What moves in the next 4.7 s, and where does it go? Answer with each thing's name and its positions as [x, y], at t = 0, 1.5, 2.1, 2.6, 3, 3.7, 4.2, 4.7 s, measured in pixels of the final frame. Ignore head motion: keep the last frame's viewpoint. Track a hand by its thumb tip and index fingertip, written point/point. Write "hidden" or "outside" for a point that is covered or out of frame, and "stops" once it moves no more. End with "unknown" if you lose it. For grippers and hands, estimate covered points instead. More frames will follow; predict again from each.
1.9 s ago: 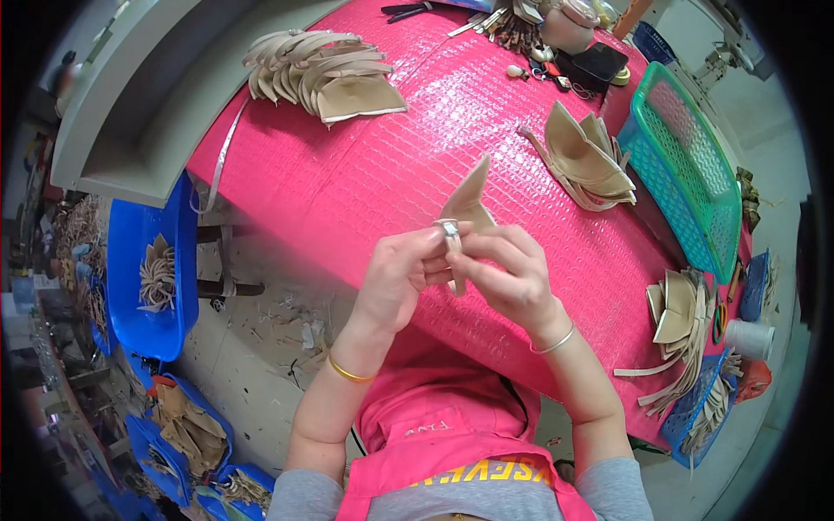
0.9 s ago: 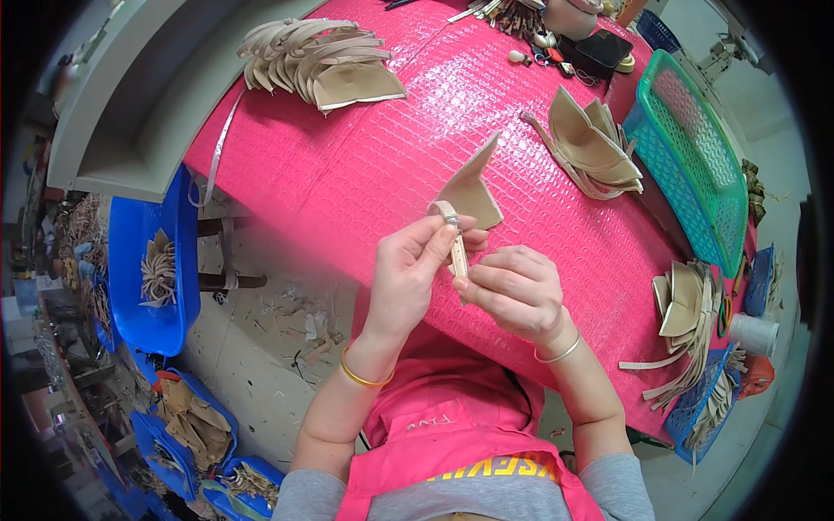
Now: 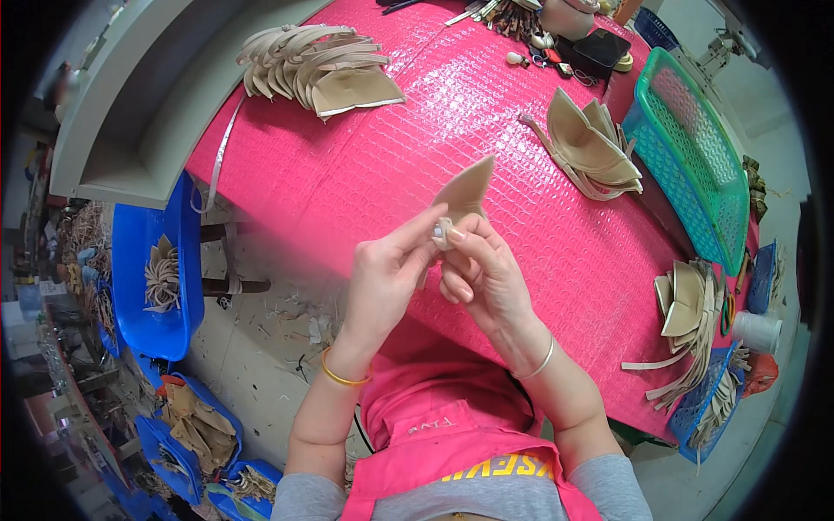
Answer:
beige shoe heel piece with buckle strap: [464, 198] [365, 95] stops
beige shoe heel piece with buckle strap: [585, 145] [574, 150] [484, 194] [467, 195] [466, 192] [473, 201] [474, 214] [474, 217]
left hand: [431, 247]/[438, 216] [536, 153]/[542, 154] [430, 156]/[421, 135] [416, 163]/[428, 154] [422, 185]/[433, 170] [457, 220]/[471, 217] [457, 224]/[479, 228] [464, 233]/[479, 233]
right hand: [461, 230]/[454, 244] [565, 191]/[566, 181] [498, 371]/[478, 337] [442, 208]/[433, 214] [442, 200]/[428, 203] [473, 252]/[472, 219] [490, 283]/[480, 270] [480, 296]/[475, 284]

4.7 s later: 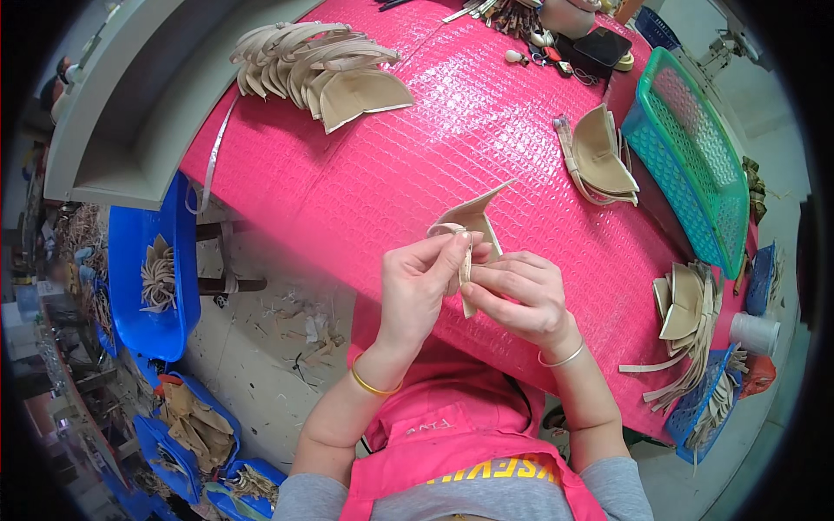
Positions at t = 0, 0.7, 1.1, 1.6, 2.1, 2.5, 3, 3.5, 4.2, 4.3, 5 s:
beige shoe heel piece with buckle strap: [472, 221] [461, 225] [444, 221] [374, 105] [367, 104] stops
beige shoe heel piece with buckle strap: [599, 152] [599, 152] [599, 152] [599, 152] [599, 157] [540, 179] [489, 193] [479, 208] [480, 206] [474, 195] [465, 207]
left hand: [461, 237]/[477, 237] [442, 261]/[439, 213] [436, 255]/[436, 248] [406, 136]/[417, 112] [548, 190]/[548, 197] [478, 156]/[467, 135] [420, 162]/[420, 151] [406, 167]/[421, 159] [406, 191]/[421, 170] [407, 194]/[421, 169] [439, 222]/[450, 212]
right hand: [478, 300]/[472, 289] [471, 252]/[472, 265] [453, 215]/[444, 213] [402, 103]/[404, 91] [584, 195]/[589, 191] [523, 264]/[532, 248] [501, 272]/[506, 254] [451, 262]/[445, 254] [424, 211]/[417, 215] [426, 218]/[423, 218] [466, 238]/[464, 216]

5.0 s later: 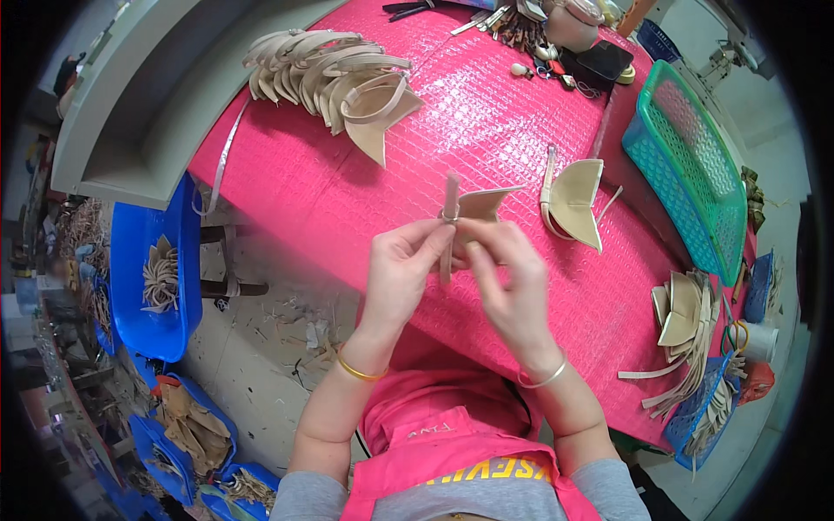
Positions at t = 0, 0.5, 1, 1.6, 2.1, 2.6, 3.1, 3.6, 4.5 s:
beige shoe heel piece with buckle strap: [474, 212] [477, 227] [474, 227] [461, 225] [455, 262] [451, 257] [451, 259] [388, 155] [394, 105]
beige shoe heel piece with buckle strap: [576, 202] [576, 202] [576, 202] [576, 202] [576, 202] [576, 202] [576, 202] [576, 202] [576, 185]
left hand: [446, 229]/[457, 219] [446, 231]/[463, 231] [447, 233]/[463, 229] [441, 244]/[415, 190] [445, 248]/[442, 223] [435, 241]/[435, 227] [445, 250]/[446, 237] [428, 205]/[444, 177] [552, 169]/[532, 184]
right hand: [472, 244]/[470, 223] [477, 295]/[468, 281] [467, 300]/[459, 287] [470, 249]/[473, 259] [473, 239]/[476, 251] [452, 221]/[449, 222] [452, 187]/[443, 191] [414, 126]/[415, 123] [556, 226]/[566, 219]

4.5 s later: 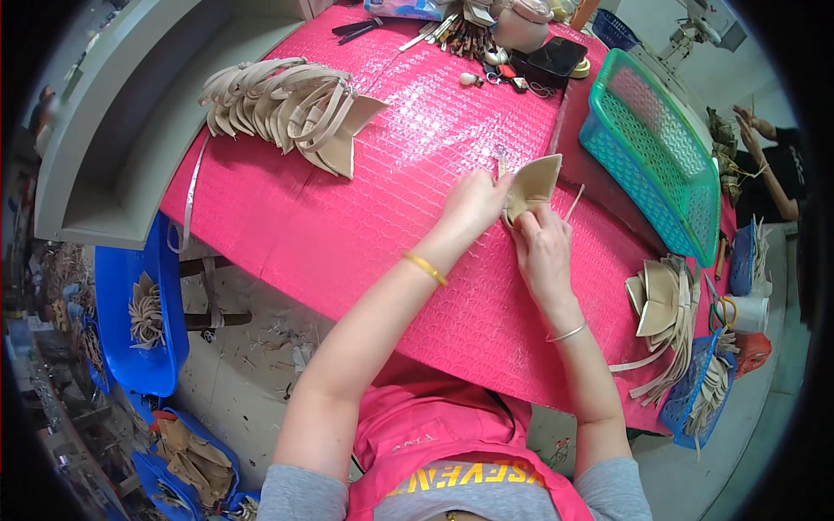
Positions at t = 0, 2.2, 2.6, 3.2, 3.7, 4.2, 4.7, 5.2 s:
beige shoe heel piece with buckle strap: [532, 189] [427, 247] [428, 247] [378, 258] [397, 251] [398, 252] [397, 255] [395, 264]
left hand: [507, 175]/[489, 192] [386, 210]/[399, 208] [381, 221]/[392, 213] [368, 253]/[370, 240] [404, 278]/[417, 264] [386, 267]/[414, 263] [393, 273]/[421, 268] [388, 290]/[387, 277]
right hand: [516, 232]/[526, 223] [417, 235]/[405, 243] [403, 241]/[391, 246] [409, 251]/[390, 250] [425, 274]/[417, 255] [431, 318]/[417, 307] [432, 328]/[421, 323] [431, 270]/[421, 278]

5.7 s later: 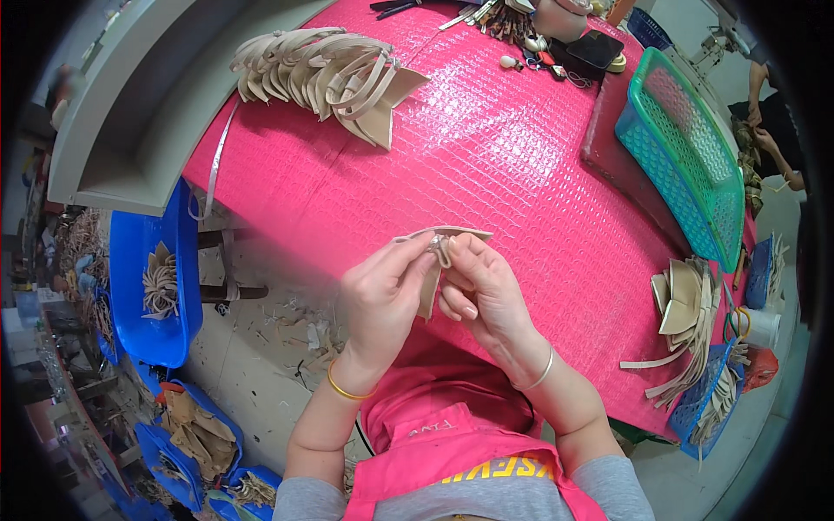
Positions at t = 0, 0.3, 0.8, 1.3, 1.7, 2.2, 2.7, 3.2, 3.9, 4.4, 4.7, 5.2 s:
beige shoe heel piece with buckle strap: [434, 258] [435, 256] [429, 189] [361, 53] [371, 52] stops
beige shoe heel piece with buckle strap: hidden hidden hidden hidden [692, 310] [570, 251] [512, 269] [497, 275] [509, 284] [517, 282] [515, 277] [521, 257]
left hand: [426, 255]/[429, 234] [429, 259]/[429, 245] [434, 143]/[435, 128] [374, 102]/[361, 85] [528, 193]/[541, 178] [536, 197]/[534, 192] [494, 195]/[492, 195] [494, 222]/[497, 209] [493, 231]/[494, 212] [509, 234]/[509, 217] [509, 243]/[512, 225] [542, 268]/[552, 267]
right hand: [459, 243]/[454, 262] [454, 238]/[446, 240] [453, 176]/[450, 157] [415, 76]/[424, 55] [701, 306]/[716, 302] [610, 282]/[608, 268] [570, 338]/[565, 319] [510, 235]/[496, 240] [522, 245]/[511, 242] [516, 239]/[510, 234] [517, 242]/[509, 231] [556, 243]/[552, 228]

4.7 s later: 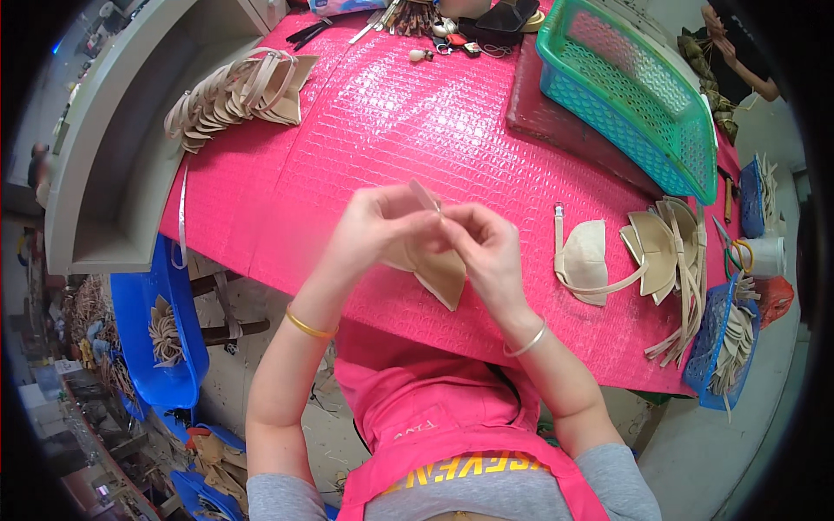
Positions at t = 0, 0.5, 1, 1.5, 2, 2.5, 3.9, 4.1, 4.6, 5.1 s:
beige shoe heel piece with buckle strap: [433, 263] [424, 242] [417, 234] [419, 235] [406, 246] [412, 266] [312, 94] stops
beige shoe heel piece with buckle strap: [585, 259] [585, 259] [585, 259] [585, 259] [585, 259] [585, 259] [585, 259] [580, 268] [478, 295] [455, 275]
left hand: [432, 231]/[435, 213] [472, 249]/[488, 245] [447, 236]/[471, 230] [448, 242]/[473, 238] [431, 260]/[439, 242] [431, 263]/[436, 246] [422, 168]/[422, 151] [552, 261]/[578, 249] [459, 263]/[454, 255] [455, 205]/[456, 199]
right hand: [442, 229]/[435, 220] [472, 220]/[465, 206] [477, 303]/[467, 295] [474, 285]/[469, 275] [461, 248]/[449, 250] [454, 254]/[458, 266] [610, 289]/[617, 269] [597, 293]/[604, 282] [578, 362]/[562, 356] [489, 262]/[478, 262]

